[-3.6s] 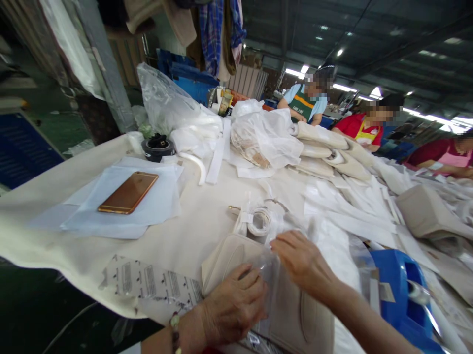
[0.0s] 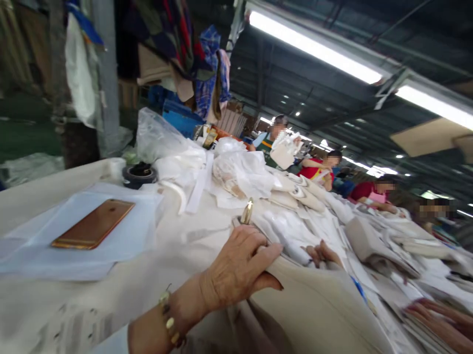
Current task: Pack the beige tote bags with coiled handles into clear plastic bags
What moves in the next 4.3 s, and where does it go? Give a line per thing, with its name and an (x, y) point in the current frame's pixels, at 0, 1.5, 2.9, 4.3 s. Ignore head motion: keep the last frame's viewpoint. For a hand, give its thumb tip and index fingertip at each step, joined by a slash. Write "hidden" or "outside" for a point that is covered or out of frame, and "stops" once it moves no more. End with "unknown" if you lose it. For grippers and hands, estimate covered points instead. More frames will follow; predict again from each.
beige tote bag with coiled handles: (303, 300) (316, 285) (310, 295) (324, 296)
left hand: (290, 294)/(283, 248) (299, 263)/(294, 262) (314, 264)/(304, 267) (313, 285)/(295, 282)
right hand: (329, 230)/(328, 256) (355, 301)/(347, 311) unknown

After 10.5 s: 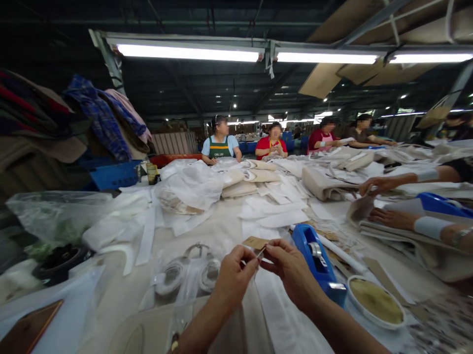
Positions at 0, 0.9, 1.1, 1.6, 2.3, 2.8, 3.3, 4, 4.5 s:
brown hang tag with string: (255, 244) (243, 276) (243, 279) (244, 288) (244, 284) (253, 280) (255, 282) (249, 286) (253, 313)
left hand: (259, 258)/(255, 264) (251, 243)/(242, 244) (248, 240)/(242, 244) (241, 248)/(237, 251) (239, 249)/(234, 252) (238, 265)/(235, 260) (233, 274)/(237, 283) (232, 271)/(232, 275) (234, 271)/(235, 275)
right hand: (265, 246)/(267, 249) (228, 289)/(228, 269) (233, 286)/(239, 282) (251, 295)/(247, 278) (256, 289)/(243, 263) (261, 279)/(252, 267) (268, 279)/(257, 266) (259, 279)/(250, 295) (256, 290)/(253, 311)

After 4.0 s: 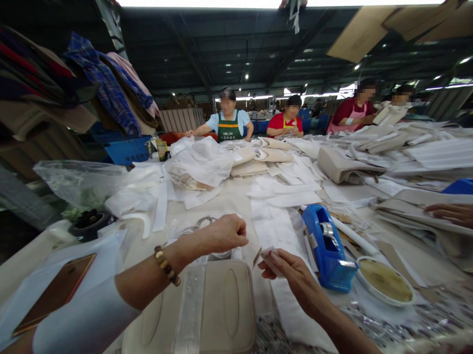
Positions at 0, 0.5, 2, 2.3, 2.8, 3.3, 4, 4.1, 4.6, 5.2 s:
beige tote bag with coiled handles: (194, 305) (194, 305) (194, 305) (194, 305) (194, 305) (211, 254) (214, 256) (215, 258) (216, 262) (211, 255)
brown hang tag with string: (259, 257) (261, 279) (252, 245) (240, 243) (222, 240) (224, 218) hidden hidden hidden (228, 219)
left hand: (242, 242)/(241, 246) (244, 242)/(245, 246) (234, 258)/(231, 257) (224, 254)/(227, 253) (212, 241)/(217, 243) (214, 229)/(221, 226) (218, 229)/(224, 230) (220, 231)/(226, 232) (217, 231)/(224, 231) (218, 216)/(216, 218)
right hand: (270, 251)/(259, 264) (265, 260)/(261, 277) (257, 248)/(253, 255) (251, 256)/(240, 240) (222, 235)/(226, 246) (222, 217)/(222, 219) (217, 223)/(222, 227) (221, 225)/(225, 229) (226, 230)/(227, 230) (240, 217)/(232, 222)

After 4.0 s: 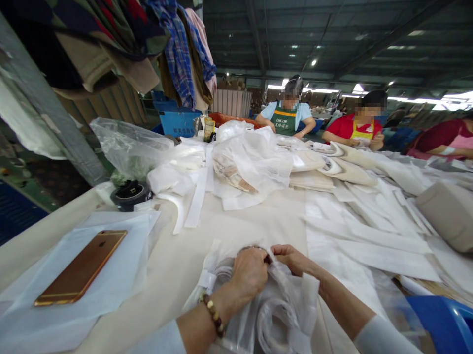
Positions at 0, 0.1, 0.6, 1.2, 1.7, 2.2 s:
beige tote bag with coiled handles: (259, 320) (261, 325) (262, 336) (265, 339) stops
left hand: (263, 263)/(268, 264) (266, 268)/(271, 270) (262, 267)/(270, 268) (276, 256)/(272, 256) (273, 256)/(279, 240) (288, 264)/(284, 234)
right hand: (266, 259)/(268, 261) (272, 264)/(271, 266) (273, 268)/(272, 266) (295, 255)/(280, 256) (295, 250)/(296, 256) (280, 252)/(280, 242)

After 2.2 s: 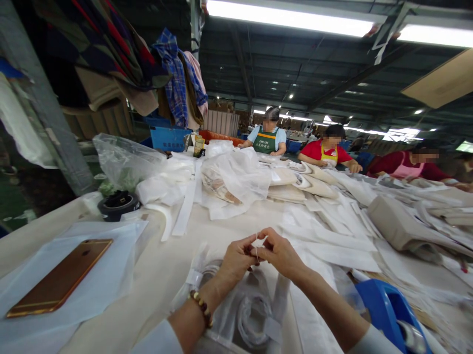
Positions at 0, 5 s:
beige tote bag with coiled handles: (240, 320) outside
brown hang tag with string: (260, 252) (379, 313)
left hand: (263, 257)/(262, 236) outside

